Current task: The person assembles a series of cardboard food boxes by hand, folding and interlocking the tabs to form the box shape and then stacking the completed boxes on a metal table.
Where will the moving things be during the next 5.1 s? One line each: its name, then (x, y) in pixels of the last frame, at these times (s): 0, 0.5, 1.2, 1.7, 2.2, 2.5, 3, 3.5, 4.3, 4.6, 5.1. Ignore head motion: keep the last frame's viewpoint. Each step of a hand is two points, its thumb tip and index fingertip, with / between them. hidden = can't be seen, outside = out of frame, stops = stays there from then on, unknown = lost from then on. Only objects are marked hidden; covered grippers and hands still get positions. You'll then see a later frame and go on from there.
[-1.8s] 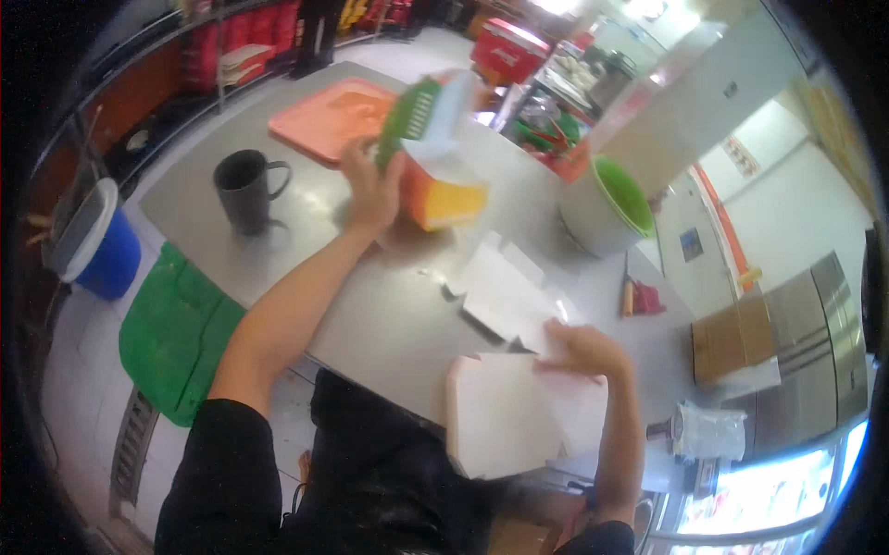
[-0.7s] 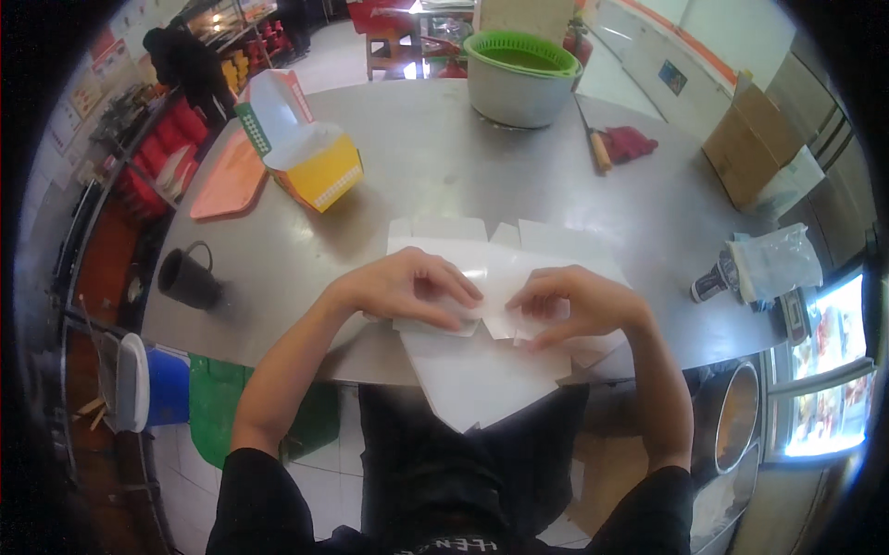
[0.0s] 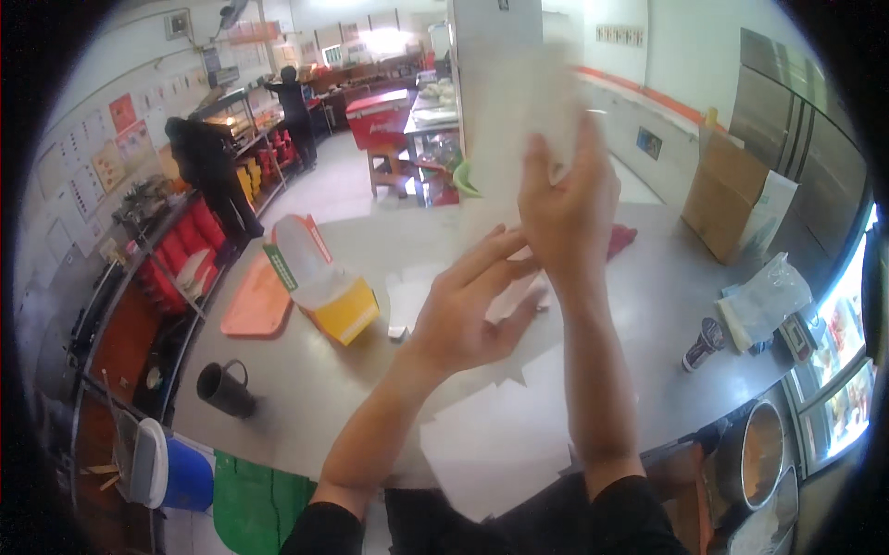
printed cardboard box blank: (517, 153) (409, 189) (427, 194) (418, 189) (394, 184) (393, 179) (360, 153) (376, 208) (356, 204) stops
left hand: (527, 290)/(526, 257) (390, 199)/(413, 180) (439, 208)/(441, 190) (425, 203)/(420, 179) (333, 204)/(376, 174) (391, 200)/(399, 186) (433, 207)/(425, 184) (450, 211)/(441, 188) (438, 205)/(424, 178) stops
right hand: (509, 153)/(570, 107) (458, 206)/(453, 187) (458, 196)/(461, 189) (446, 205)/(436, 181) (431, 240)/(425, 167) (436, 238)/(430, 182) (464, 198)/(464, 184) (473, 198)/(476, 189) (460, 203)/(454, 184) (458, 208)/(453, 190) (466, 208)/(462, 193)

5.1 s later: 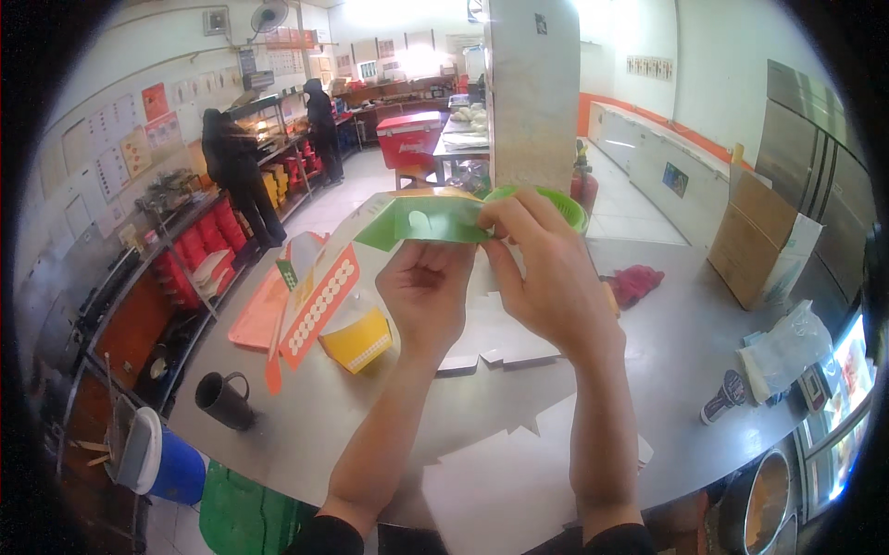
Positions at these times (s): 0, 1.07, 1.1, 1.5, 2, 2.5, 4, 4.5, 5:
printed cardboard box blank: (379, 229) (354, 221) (354, 221) (384, 211) (353, 239) (416, 199) (408, 270) (422, 195) (522, 257)
left hand: (469, 243)/(452, 209) (454, 243)/(439, 203) (453, 243)/(440, 203) (462, 237)/(446, 202) (421, 228)/(403, 213) (447, 262)/(439, 209) (461, 236)/(454, 214) (467, 200)/(468, 191) (506, 231)/(503, 198)
right hand: (496, 245)/(493, 227) (476, 238)/(475, 224) (477, 237)/(474, 223) (486, 240)/(480, 226) (472, 257)/(444, 234) (468, 260)/(461, 190) (511, 227)/(505, 210) (511, 236)/(490, 203) (549, 213)/(536, 182)

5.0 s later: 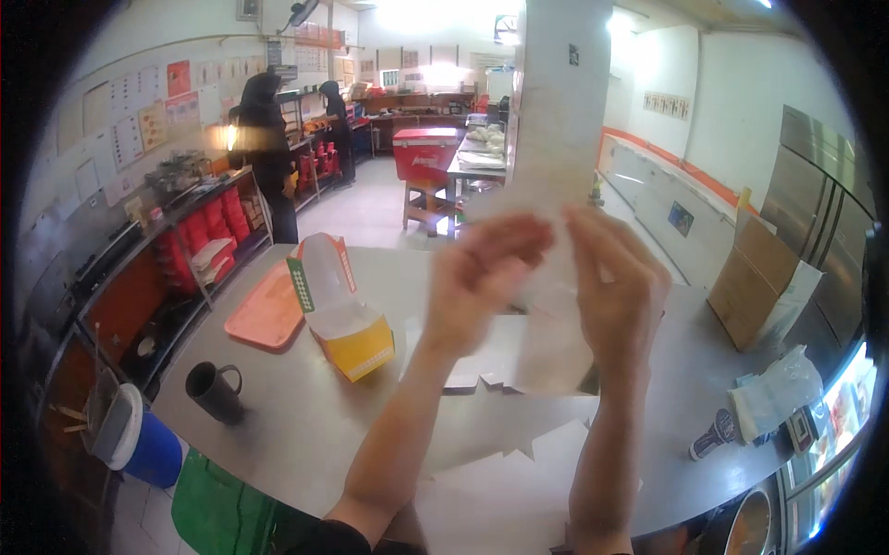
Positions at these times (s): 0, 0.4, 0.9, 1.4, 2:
printed cardboard box blank: (545, 284) (532, 280) (494, 256) (496, 248) (485, 257)
left hand: (532, 257)/(531, 225) (514, 236)/(518, 220) (539, 249)/(543, 222) (524, 245)/(532, 215) (515, 242)/(519, 215)
right hand: (573, 245)/(567, 214) (580, 235)/(582, 228) (562, 244)/(566, 243) (547, 247)/(549, 233) (535, 237)/(538, 224)

